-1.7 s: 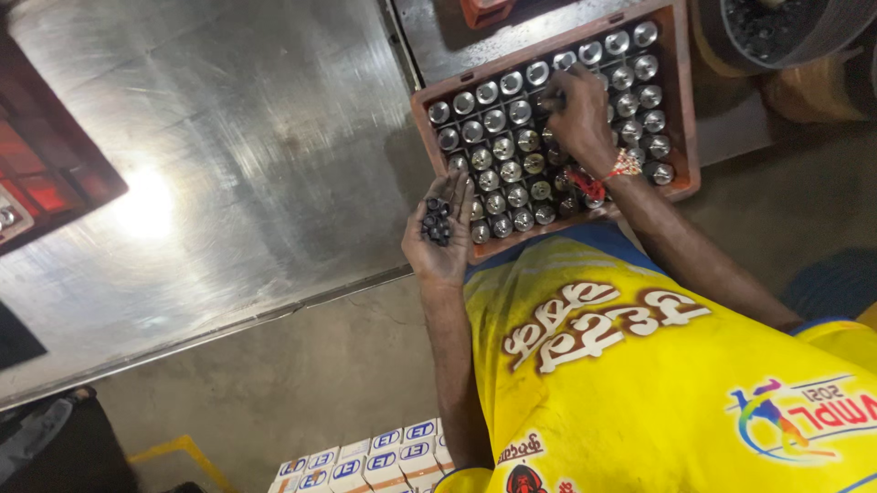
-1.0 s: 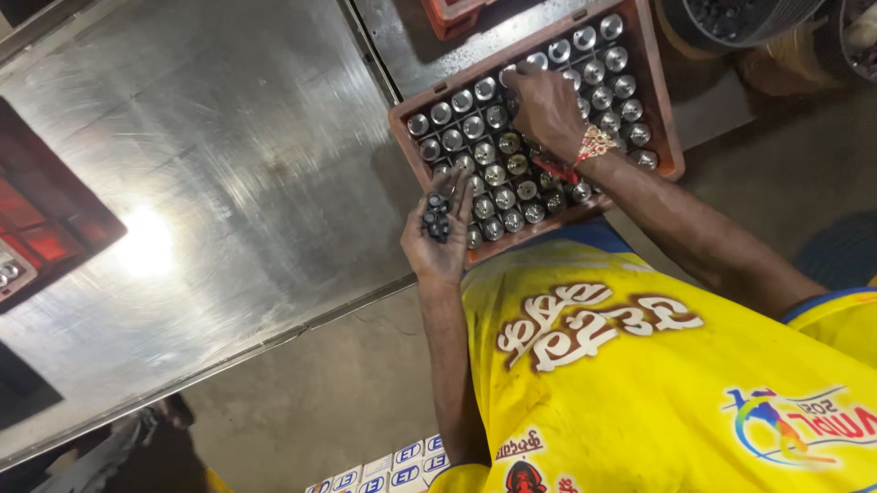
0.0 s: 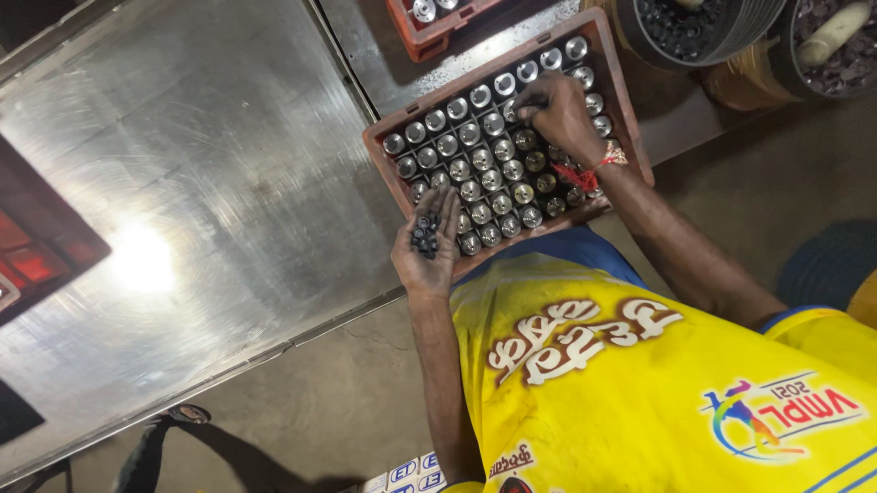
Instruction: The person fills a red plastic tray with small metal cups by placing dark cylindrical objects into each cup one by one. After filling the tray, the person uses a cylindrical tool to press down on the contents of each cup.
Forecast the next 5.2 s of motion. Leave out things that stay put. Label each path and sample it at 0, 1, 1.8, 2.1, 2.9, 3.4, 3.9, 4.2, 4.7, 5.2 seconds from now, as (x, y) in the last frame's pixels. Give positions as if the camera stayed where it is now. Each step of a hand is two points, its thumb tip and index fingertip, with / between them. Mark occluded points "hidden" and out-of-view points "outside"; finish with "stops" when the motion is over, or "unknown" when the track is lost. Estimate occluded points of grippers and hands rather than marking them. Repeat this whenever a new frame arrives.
handful of small dark cylindrical pieces: (425, 234) (447, 228) (428, 229) (438, 234) (432, 232) (448, 233) (445, 236) (436, 240) (434, 244) (398, 265)
left hand: (411, 217)/(433, 192) (438, 208)/(453, 188) (413, 209)/(437, 182) (425, 208)/(447, 181) (418, 212)/(442, 187) (434, 213)/(450, 200) (433, 208)/(460, 183) (424, 216)/(448, 191) (420, 221)/(440, 190) (381, 253)/(401, 224)
right hand: (518, 105)/(516, 100) (478, 219)/(471, 208) (551, 82)/(545, 72) (460, 234)/(450, 216) (566, 67)/(566, 58) (468, 215)/(458, 201) (595, 84)/(583, 69) (592, 88)/(584, 75) (465, 222)/(461, 206) (441, 194)/(439, 184)

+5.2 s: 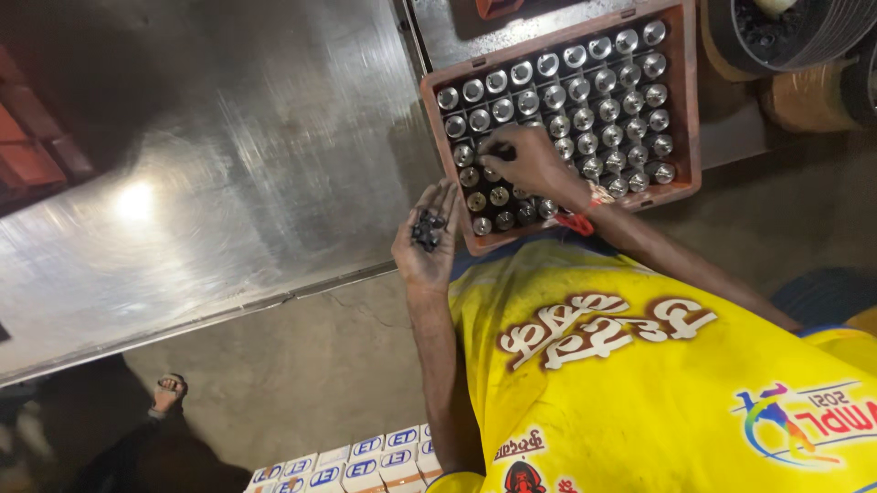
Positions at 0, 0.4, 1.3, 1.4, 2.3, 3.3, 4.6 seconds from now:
handful of small dark cylindrical pieces: (426, 229) (421, 227) (427, 221) (434, 220) (419, 221) (417, 224) (437, 213)
left hand: (411, 213)/(435, 187) (405, 210)/(429, 186) (415, 203)/(435, 182) (422, 202)/(442, 184) (402, 210)/(417, 196) (400, 216)/(413, 200) (420, 196)/(445, 173)
right hand: (483, 162)/(483, 151) (472, 158)/(468, 150) (485, 162)/(485, 154) (493, 157)/(492, 149) (475, 152)/(478, 144) (470, 138)/(471, 136) (467, 211)/(460, 199)

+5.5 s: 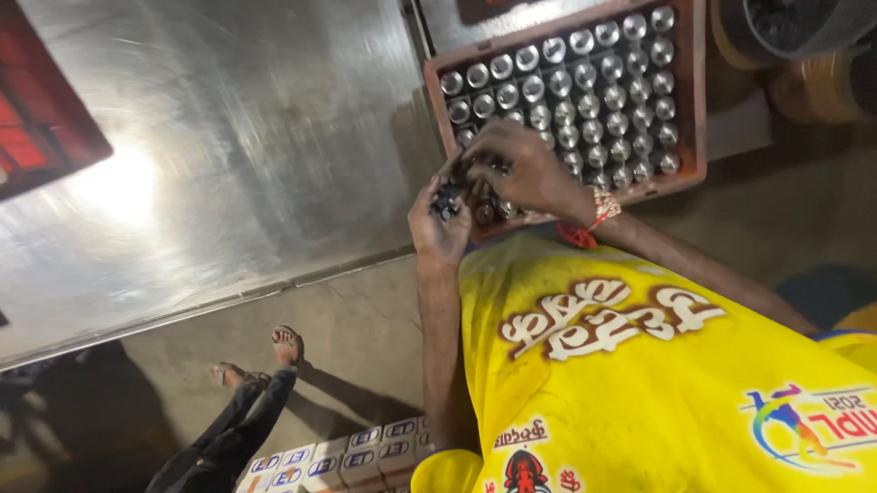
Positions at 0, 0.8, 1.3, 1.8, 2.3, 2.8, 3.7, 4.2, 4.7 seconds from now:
handful of small dark cylindrical pieces: (445, 203) (450, 198) (459, 206) (454, 200) (460, 207) (463, 202) (460, 193) (466, 188) (475, 196)
left hand: (432, 181)/(451, 162) (441, 175)/(468, 152) (451, 185)/(478, 168) (447, 173)/(477, 154) (451, 181)/(466, 169) (456, 172)/(489, 153) (453, 170)/(479, 158) (461, 160)/(489, 152) (471, 169)/(501, 152)
right hand: (475, 169)/(472, 154) (542, 103)/(537, 100) (507, 165)/(498, 154) (571, 94)/(565, 91) (482, 201)/(477, 187) (587, 93)/(589, 88) (602, 105)/(601, 96) (606, 80)/(609, 69) (517, 186)/(513, 175)

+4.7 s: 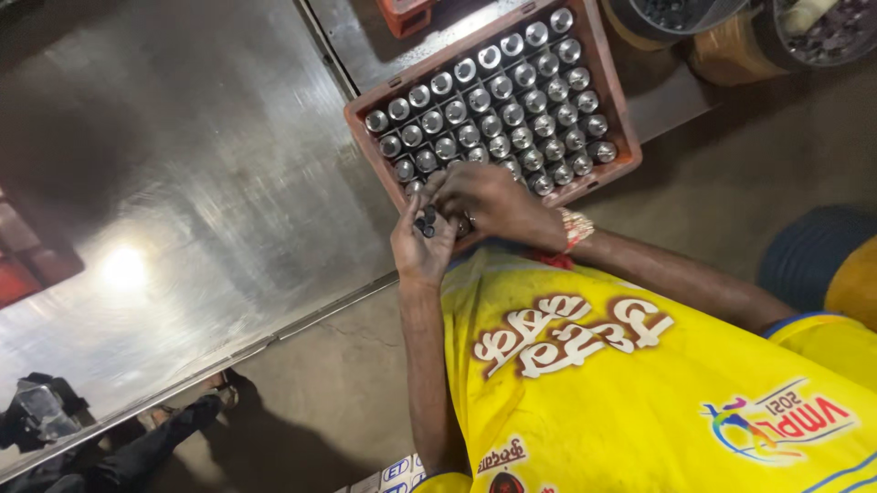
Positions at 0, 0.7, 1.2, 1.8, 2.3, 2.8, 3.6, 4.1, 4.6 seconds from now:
handful of small dark cylindrical pieces: (425, 222) (426, 211) (448, 219) (450, 207) (444, 212) (404, 259) (376, 257) (375, 257) hidden
left hand: (415, 196)/(441, 175) (417, 185)/(444, 166) (427, 185)/(455, 174) (437, 180)/(468, 163) (421, 193)/(455, 171) (375, 237)/(401, 215) (354, 234)/(372, 215) (353, 237)/(371, 221) (398, 220)/(412, 217)
right hand: (457, 206)/(449, 198) (554, 65)/(548, 53) (475, 219)/(458, 196) (579, 94)/(582, 81) (520, 137)/(509, 123) (437, 197)/(438, 185) (447, 205)/(445, 193) (458, 196)/(450, 191) (455, 186)/(460, 176)

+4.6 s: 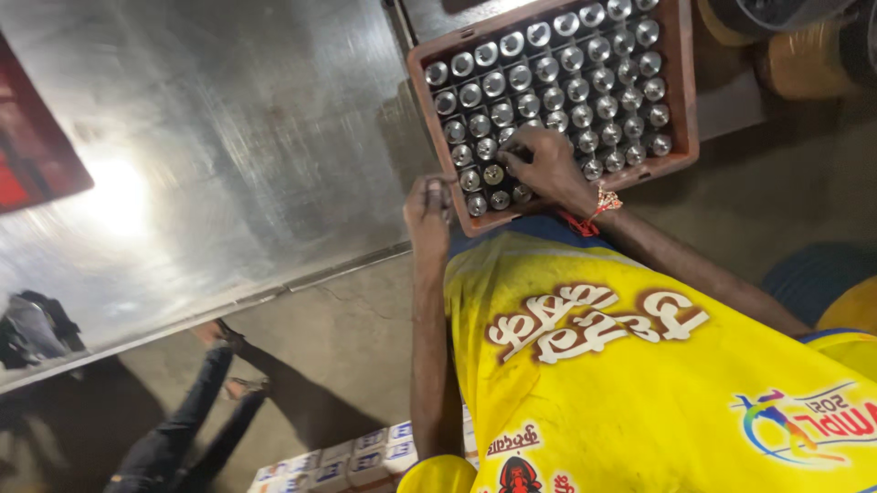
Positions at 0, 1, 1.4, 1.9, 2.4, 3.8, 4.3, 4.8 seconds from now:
handful of small dark cylindrical pieces: hidden hidden hidden hidden hidden hidden (463, 206) (457, 234)
left hand: (435, 184)/(449, 183) (452, 157)/(456, 161) (460, 170)/(462, 154) (452, 175)/(451, 164) (460, 164)/(457, 146) (450, 202)/(437, 184) (462, 222)/(460, 204) (472, 233)/(456, 224)
right hand: (500, 158)/(506, 148) (496, 190)/(479, 170) (492, 178)/(474, 160) (487, 192)/(483, 175) (484, 170)/(490, 172) (477, 196)/(476, 165) (485, 209)/(475, 196) (479, 218)/(463, 209)

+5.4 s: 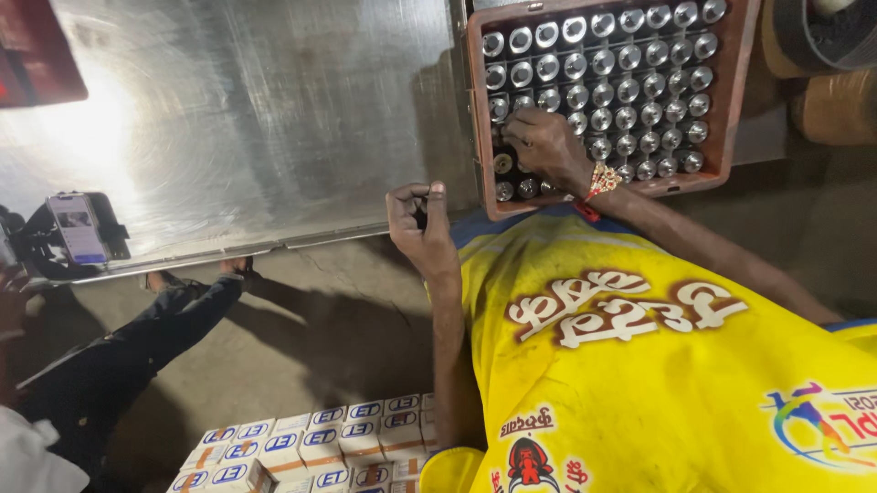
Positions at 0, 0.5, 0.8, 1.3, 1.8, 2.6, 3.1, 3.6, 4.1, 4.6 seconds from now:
handful of small dark cylindrical pieces: (421, 215) (418, 208) (418, 205) (433, 190) (446, 177) hidden hidden hidden hidden hidden
left hand: (437, 185)/(430, 194) (437, 178)/(427, 186) (436, 180)/(428, 186) (428, 169)/(457, 148) (432, 169)/(446, 164) (458, 164)/(490, 144) (495, 157)/(510, 150) (455, 155)/(464, 149) (515, 162)/(506, 163) (553, 144)/(539, 138)
right hand: (510, 141)/(512, 137) (514, 140)/(503, 129) (511, 128)/(494, 124) (462, 198)/(453, 179) (533, 133)/(528, 125) (511, 163)/(507, 150) (548, 125)/(549, 119) (628, 81)/(635, 67) (710, 31)/(716, 24) unknown

